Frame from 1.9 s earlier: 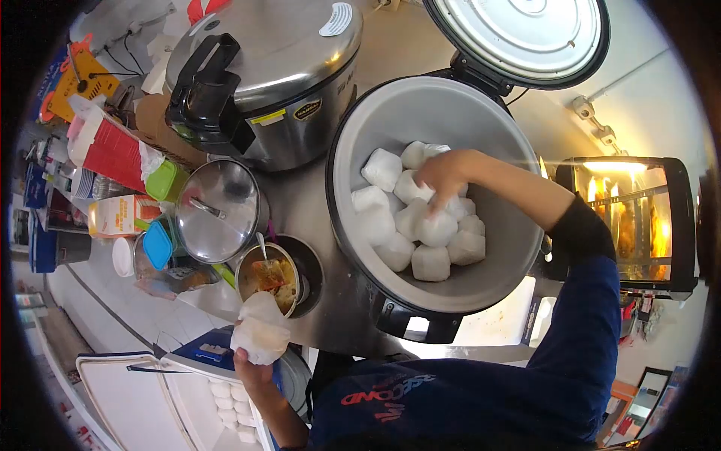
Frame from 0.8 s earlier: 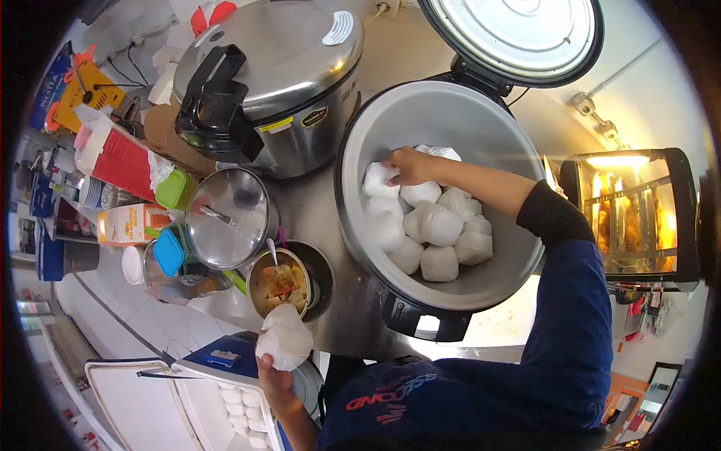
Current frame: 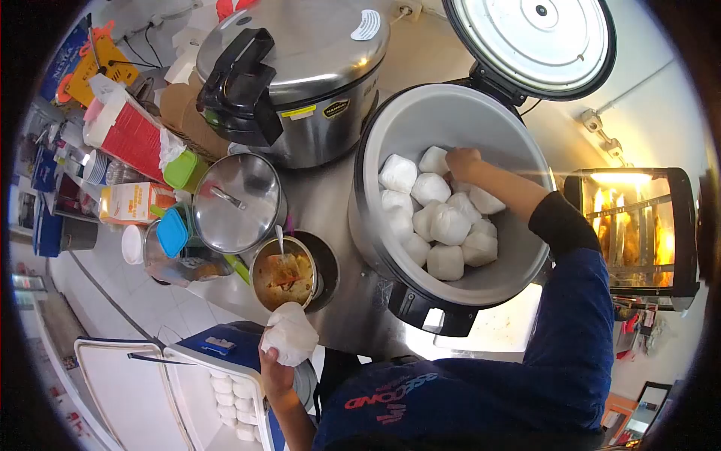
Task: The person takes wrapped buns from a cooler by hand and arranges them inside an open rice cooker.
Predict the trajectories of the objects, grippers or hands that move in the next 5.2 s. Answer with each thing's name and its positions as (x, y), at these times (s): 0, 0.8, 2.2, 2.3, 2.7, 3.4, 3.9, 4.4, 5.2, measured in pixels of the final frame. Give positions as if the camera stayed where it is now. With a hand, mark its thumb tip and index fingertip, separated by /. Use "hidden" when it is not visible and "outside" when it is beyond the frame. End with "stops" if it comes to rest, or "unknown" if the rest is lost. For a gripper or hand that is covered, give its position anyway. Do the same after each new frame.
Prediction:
white wrapped bun: (290, 341) (293, 340) (300, 340) (303, 339) (304, 337) (302, 340) (301, 340) (297, 342) (296, 346)
white wrapped bun: (288, 313) (293, 314) (301, 315) (304, 314) (306, 312) (303, 316) (304, 316) (300, 318) (297, 323)
white wrapped bun: (435, 160) (422, 157) stops
white wrapped bun: (487, 200) (487, 200) (487, 200) (487, 200) (487, 200) (487, 200) (480, 194) (468, 194) (462, 189)
left hand: (271, 350)/(277, 324) (274, 350)/(282, 322) (283, 346)/(289, 322) (286, 346)/(293, 321) (286, 343)/(293, 318) (283, 347)/(293, 323) (283, 347)/(293, 322) (279, 350)/(289, 325) (278, 354)/(289, 330)
right hand: (451, 178)/(456, 167) (417, 167)/(421, 156) (421, 170)/(431, 148) (419, 169)/(430, 150) (472, 194)/(450, 180) (456, 177)/(463, 163) (479, 194)/(465, 167) (484, 189)/(480, 180) (492, 196)/(477, 171)

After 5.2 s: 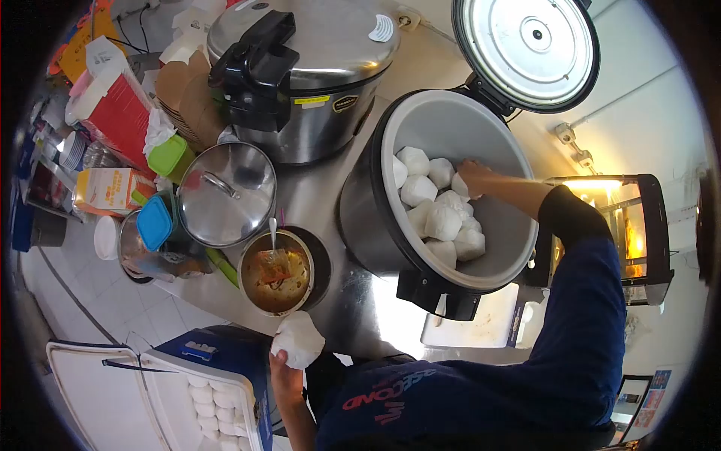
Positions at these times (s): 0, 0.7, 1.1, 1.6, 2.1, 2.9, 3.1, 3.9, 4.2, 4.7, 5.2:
white wrapped bun: (297, 344) (298, 342) (293, 342) (300, 339) (299, 343) (316, 337) (318, 336) (312, 338) (314, 337) (311, 337) (315, 342)
white wrapped bun: (297, 319) (298, 316) (293, 317) (300, 313) (299, 317) (320, 309) (322, 308) (314, 311) (316, 309) (313, 310) (317, 316)
white wrapped bun: (443, 221) (443, 221) (443, 221) (443, 221) (443, 221) (396, 163) stops
white wrapped bun: (418, 191) (418, 191) (418, 191) (418, 191) (418, 191) (418, 191) (416, 190) (421, 155) stops
white wrapped bun: (451, 202) (451, 202) (451, 202) (451, 202) (451, 202) (451, 202) (451, 202) (451, 202) (447, 213) (451, 164) (452, 161)
left hand: (281, 353)/(286, 328) (280, 351)/(288, 326) (275, 353)/(285, 327) (281, 349)/(289, 323) (282, 354)/(286, 327) (298, 346)/(303, 318) (301, 346)/(304, 318) (293, 349)/(300, 321) (298, 347)/(299, 320) (295, 347)/(298, 321) (300, 352)/(303, 324)
right hand: (479, 197)/(464, 173) (462, 194)/(460, 181) (471, 200)/(463, 177) (465, 201)/(447, 181) (450, 194)/(455, 189) (406, 169)/(407, 150) (429, 200)/(424, 177) (428, 177)/(441, 164) (454, 228)/(449, 208) (454, 173)/(460, 160) (435, 237)/(419, 208)

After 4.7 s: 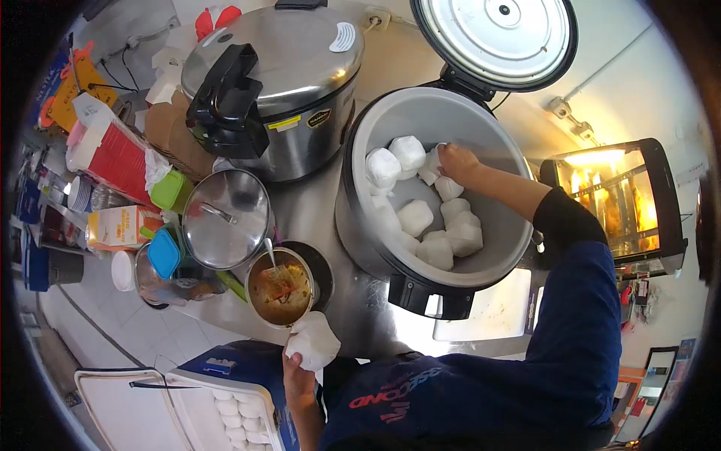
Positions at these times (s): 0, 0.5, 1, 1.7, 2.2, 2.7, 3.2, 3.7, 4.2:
white wrapped bun: (312, 320) (316, 325) (315, 321) (318, 323) (314, 324) (317, 321) (314, 322) (327, 316) (323, 313)
white wrapped bun: (415, 216) (412, 219) (449, 184) stops
white wrapped bun: (464, 237) (464, 237) (464, 237) (464, 234) (474, 207) (470, 191) stops
white wrapped bun: (465, 220) (465, 220) (465, 220) (465, 220) (465, 220) (460, 230) (461, 223) (421, 189) (418, 193)
white wrapped bun: (435, 253) (435, 253) (435, 253) (435, 253) (435, 253) (435, 253) (435, 253) (435, 253) (451, 247)
right hand: (442, 168)/(447, 154) (429, 235)/(410, 209) (459, 188)/(453, 176) (480, 239)/(459, 224) (482, 205)/(466, 201) (470, 229)/(454, 222) (479, 225)/(462, 213) (434, 201)/(426, 188) (460, 254)/(439, 240)

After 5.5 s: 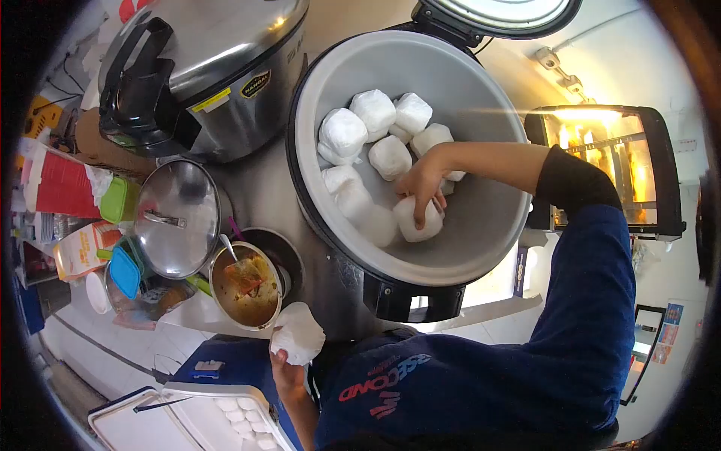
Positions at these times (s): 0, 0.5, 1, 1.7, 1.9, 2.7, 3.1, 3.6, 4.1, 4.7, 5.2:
white wrapped bun: (297, 338) (299, 338) (296, 346) (297, 348) (299, 348) (298, 349) (291, 358) (299, 354) (299, 350) (293, 348) (300, 350)
white wrapped bun: (295, 312) (296, 312) (292, 320) (292, 322) (295, 322) (292, 322) (284, 333) (293, 327) (292, 324) (289, 322) (296, 323)
white wrapped bun: (418, 219) (435, 214) stops
white wrapped bun: hidden (398, 232) (407, 227) (405, 229) (408, 229) (405, 230) (412, 226) (408, 227) stops
left hand: (280, 354)/(281, 326) (282, 353)/(286, 325) (279, 363)/(281, 334) (282, 365)/(283, 335) (286, 364)/(286, 334) (283, 363)/(284, 332) (278, 374)/(278, 342) (285, 369)/(283, 339) (286, 364)/(285, 334) (279, 364)/(277, 334) (285, 366)/(284, 334)
right hand: (424, 230)/(413, 210) (399, 243)/(386, 214) (417, 233)/(397, 216) (412, 235)/(401, 218) (409, 243)/(400, 217) (415, 244)/(391, 221) (436, 233)/(393, 221) (418, 231)/(403, 214) (413, 231)/(410, 216) (395, 184)/(378, 165) (368, 216)/(335, 192)

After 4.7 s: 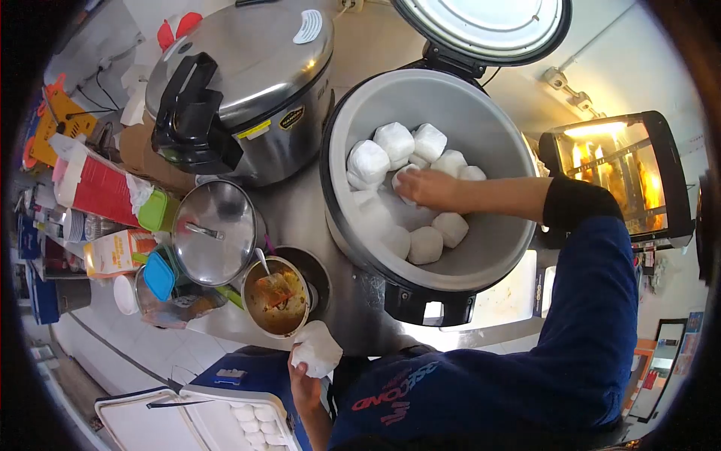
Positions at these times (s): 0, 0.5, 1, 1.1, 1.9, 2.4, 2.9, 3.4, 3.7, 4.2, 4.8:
white wrapped bun: (317, 353) (323, 355) (327, 358) (328, 359) (328, 355) (324, 357) (375, 377) (336, 314) (318, 307) (368, 208) (428, 181)
white wrapped bun: (314, 329) (319, 330) (322, 332) (323, 334) (324, 330) (320, 331) (374, 315) (439, 173) (399, 191) (397, 196) (394, 203)
white wrapped bun: (407, 182) (419, 177) (419, 177) (417, 181) (401, 214) hidden hidden hidden hidden hidden hidden
white wrapped bun: (372, 214) (368, 213) (366, 200) (367, 197) (367, 197) (367, 197) (367, 197) (367, 197) (367, 197) hidden hidden
left hand: (302, 366)/(302, 341) (308, 368)/(309, 341) (315, 370)/(313, 344) (315, 371)/(313, 344) (312, 369)/(314, 342) (308, 371)/(311, 343) (327, 410)/(330, 329) (277, 328)/(312, 273) (266, 315)/(298, 279) (342, 207)/(350, 182) (350, 322)/(345, 313)
right hand: (414, 207)/(399, 190) (390, 235)/(360, 214) (369, 220)/(361, 187) (373, 200)/(373, 171) (414, 236)/(393, 199) (400, 252)/(365, 223) (459, 376)/(391, 306) (433, 175)/(432, 160) (402, 191)/(407, 178) (422, 226)/(373, 146) (423, 204)/(422, 171)

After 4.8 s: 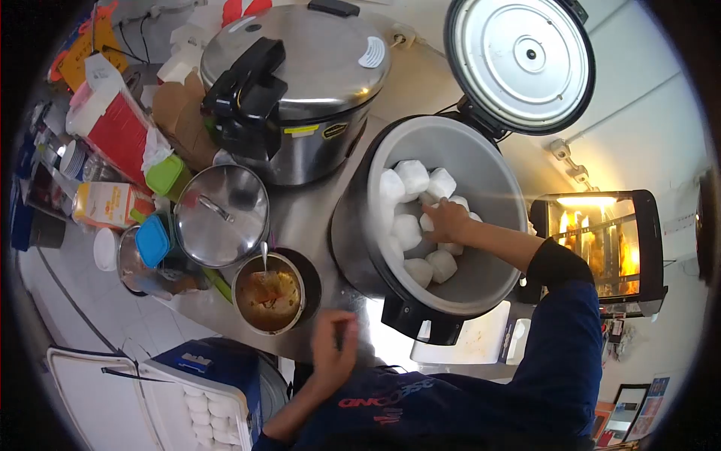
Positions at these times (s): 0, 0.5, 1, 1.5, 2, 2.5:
white wrapped bun: (473, 219) (473, 219) (473, 219) (473, 219) (461, 239) (427, 247)
right hand: (427, 237)/(430, 209) (428, 236)/(415, 202) (419, 240)/(420, 240) (438, 237)/(432, 228) (467, 246)/(456, 230) (427, 233)/(426, 240)

